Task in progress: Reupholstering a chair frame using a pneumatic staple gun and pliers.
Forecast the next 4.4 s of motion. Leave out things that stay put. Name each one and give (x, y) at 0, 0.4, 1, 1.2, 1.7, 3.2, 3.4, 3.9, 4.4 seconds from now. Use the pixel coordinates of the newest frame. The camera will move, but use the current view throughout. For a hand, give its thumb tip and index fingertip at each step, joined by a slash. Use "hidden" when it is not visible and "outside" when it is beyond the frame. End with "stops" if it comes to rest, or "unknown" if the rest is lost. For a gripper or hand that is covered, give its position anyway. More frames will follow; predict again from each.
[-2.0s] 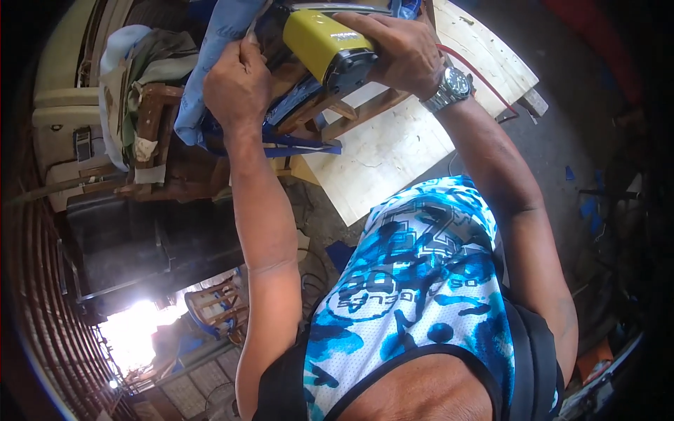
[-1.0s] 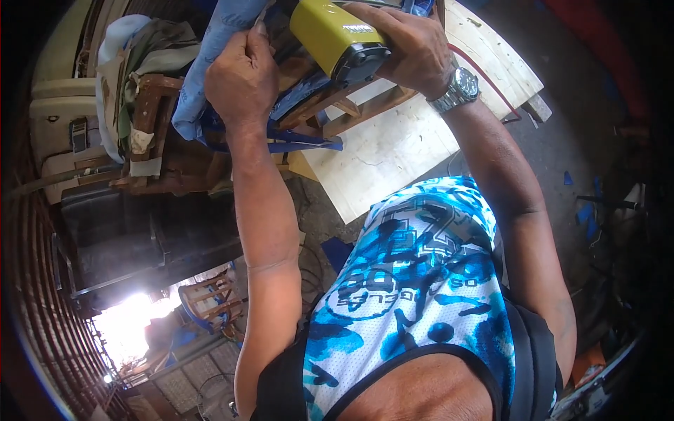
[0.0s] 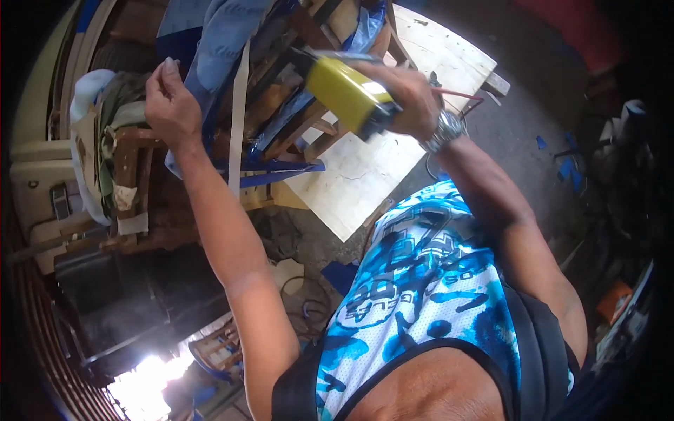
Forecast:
yellow pneumatic staple gun: (350, 93) (433, 160) (451, 156) (451, 154) (451, 154) (365, 156) stops
blue upholstery fabric: (223, 42) outside (240, 9) (230, 21) (253, 5) (257, 6) (238, 26) (217, 59) (212, 74)
beige cardboard tack strip: (238, 114) (238, 114) (238, 114) (238, 114) (238, 114) (296, 30) (275, 41) (260, 52) (258, 51)
left hand: (180, 57)/(180, 60) outside (224, 52)/(204, 45) (232, 60)/(207, 52) (248, 47)/(223, 38) (284, 52)/(276, 48) (276, 54)/(274, 51) (259, 59)/(252, 53) (257, 59)/(258, 54)
right hand: (354, 111)/(349, 69) (436, 177)/(440, 148) (445, 169)/(448, 166) (445, 168)/(449, 166) (444, 166)/(448, 162) (362, 79)/(354, 65) (296, 23)/(270, 17) (266, 38)/(246, 33) (263, 41)/(247, 37)

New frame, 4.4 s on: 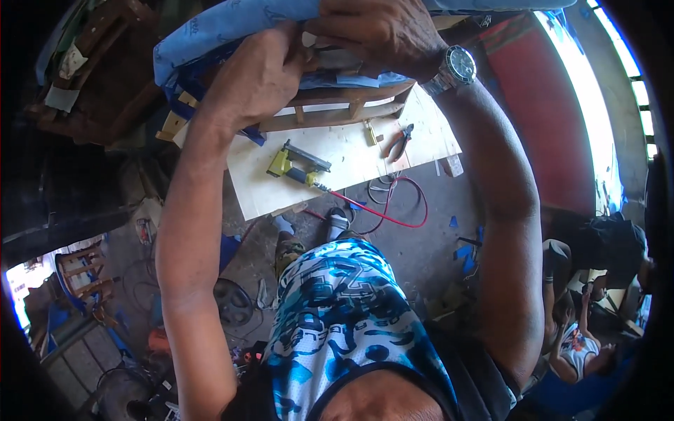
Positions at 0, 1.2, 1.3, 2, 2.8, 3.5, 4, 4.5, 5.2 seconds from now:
blue upholstery fabric: (247, 21) (192, 43) (189, 41) (182, 51) (179, 52) (176, 60) (166, 66) (188, 44) (179, 56)
beige cardboard tack strip: (309, 40) (292, 41) (290, 40) (287, 43) hidden hidden hidden (221, 60) (230, 56)
left hand: (305, 49)/(305, 42) (285, 53)/(285, 39) (282, 53)/(282, 39) (276, 55)/(280, 41) (238, 67)/(243, 42) (247, 62)/(245, 54) (244, 61)/(239, 59) (212, 75)/(217, 48) (217, 73)/(218, 63)
right hand: (331, 44)/(322, 28) (330, 40)/(325, 27) (328, 41)/(324, 26) (313, 45)/(306, 31) (293, 50)/(285, 33) (276, 56)/(276, 36) (273, 56)/(269, 43) (250, 63)/(239, 47) (259, 61)/(249, 53)

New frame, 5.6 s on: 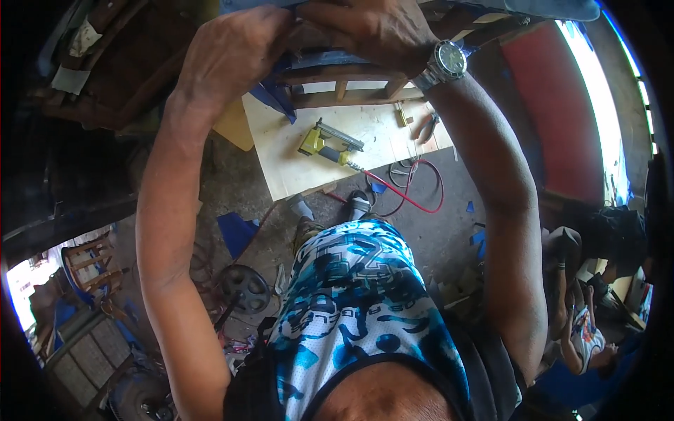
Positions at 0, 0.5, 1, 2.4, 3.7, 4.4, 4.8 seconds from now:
yellow pneumatic staple gun: (329, 143) (329, 143) (329, 143) (329, 143) (359, 151) (440, 72) (432, 69)
blue upholstery fabric: (247, 4) (253, 18) (252, 16) outside outside outside outside
beige cardboard tack strip: (291, 21) (275, 26) (277, 26) (410, 25) outside (431, 4) (420, 3)
left hand: (280, 30)/(285, 19) (262, 38)/(264, 25) (263, 41)/(249, 43) (374, 67)/(348, 24) (416, 5)/outside (421, 13)/(406, 10) (411, 13)/(397, 11)
right hand: (328, 26)/(323, 11) (304, 35)/(305, 24) (306, 29)/(316, 22) (365, 116)/(373, 101) (355, 166)/(364, 159) (433, 84)/(470, 58) (428, 83)/(463, 51)

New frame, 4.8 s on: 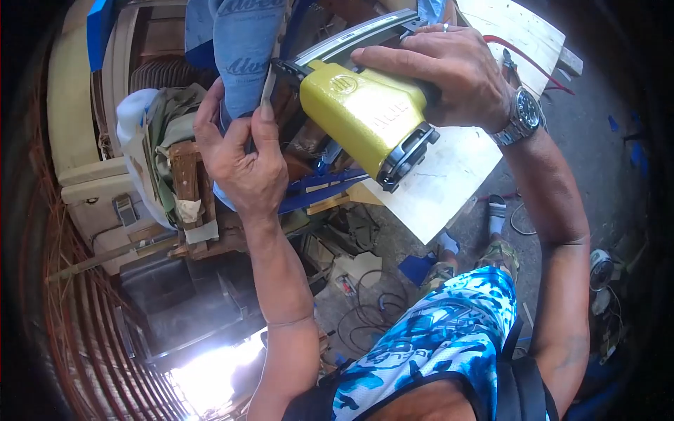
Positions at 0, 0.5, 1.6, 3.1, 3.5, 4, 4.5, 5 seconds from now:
yellow pneumatic staple gun: (364, 108) (368, 108) (356, 120) (344, 128) (343, 130) (348, 139) (342, 138) (337, 138)
blue upholstery fabric: (244, 53) (241, 54) (239, 65) (236, 93) (235, 98) (236, 97) (236, 106) (234, 109)
beige cardboard tack strip: (270, 80) (266, 81) (265, 87) (258, 111) (257, 115) (259, 122) (255, 124) (253, 126)
left hand: (268, 110)/(269, 115) (263, 111)/(264, 114) (266, 111)/(265, 111) (259, 137)/(268, 133) (259, 141)/(268, 139) (261, 148)/(267, 142) (256, 142)/(264, 139) (254, 139)/(262, 133)
right hand: (404, 101)/(357, 54) (397, 98)/(359, 51) (390, 114)/(350, 75) (383, 142)/(341, 99) (382, 132)/(338, 96) (382, 141)/(349, 113) (376, 140)/(331, 111) (369, 157)/(332, 115)

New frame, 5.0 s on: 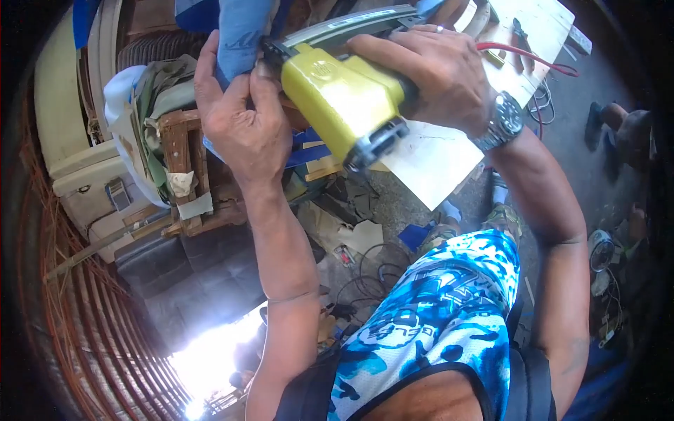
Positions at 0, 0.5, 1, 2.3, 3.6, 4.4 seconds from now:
yellow pneumatic staple gun: (341, 93) (384, 109) (338, 106) (343, 114) (329, 113) (330, 121)
blue upholstery fabric: (241, 37) (236, 43) (240, 53) (241, 66) (239, 71) (239, 77)
beige cardboard tack strip: (261, 55) (257, 63) (260, 67) (261, 77) (259, 88) (258, 89)
left hand: (262, 66)/(270, 64) (270, 95)/(262, 99) (260, 94)/(269, 89) (264, 109)/(272, 111) (263, 105)/(268, 100) (262, 106)/(264, 104)
right hand: (385, 95)/(350, 43) (412, 106)/(394, 72) (373, 104)/(342, 61) (375, 111)/(349, 74) (370, 108)/(341, 71) (372, 112)/(340, 74)

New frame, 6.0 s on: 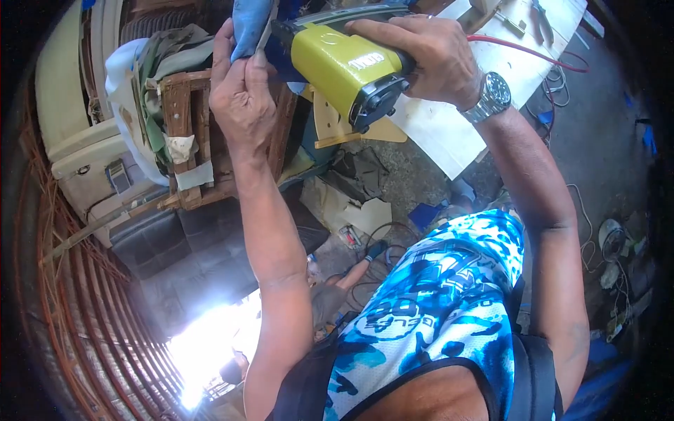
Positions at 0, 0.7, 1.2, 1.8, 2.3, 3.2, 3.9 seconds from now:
yellow pneumatic staple gun: (348, 68) (325, 71) (360, 75) (343, 68) (359, 84) (375, 74) (364, 82)
beige cardboard tack strip: (265, 34) (254, 42) (267, 41) (263, 37) (274, 46) (282, 30) (278, 36)
left hand: (255, 56)/(267, 64) (254, 61)/(267, 66) (269, 64)/(275, 66) (262, 54)/(265, 43) (277, 68)/(286, 66) (279, 51)/(271, 60) (274, 50)/(271, 60)
right hand: (384, 63)/(361, 22) (381, 73)/(350, 28) (394, 73)/(366, 34) (381, 67)/(358, 24) (402, 75)/(365, 38) (408, 66)/(373, 24) (404, 80)/(377, 33)

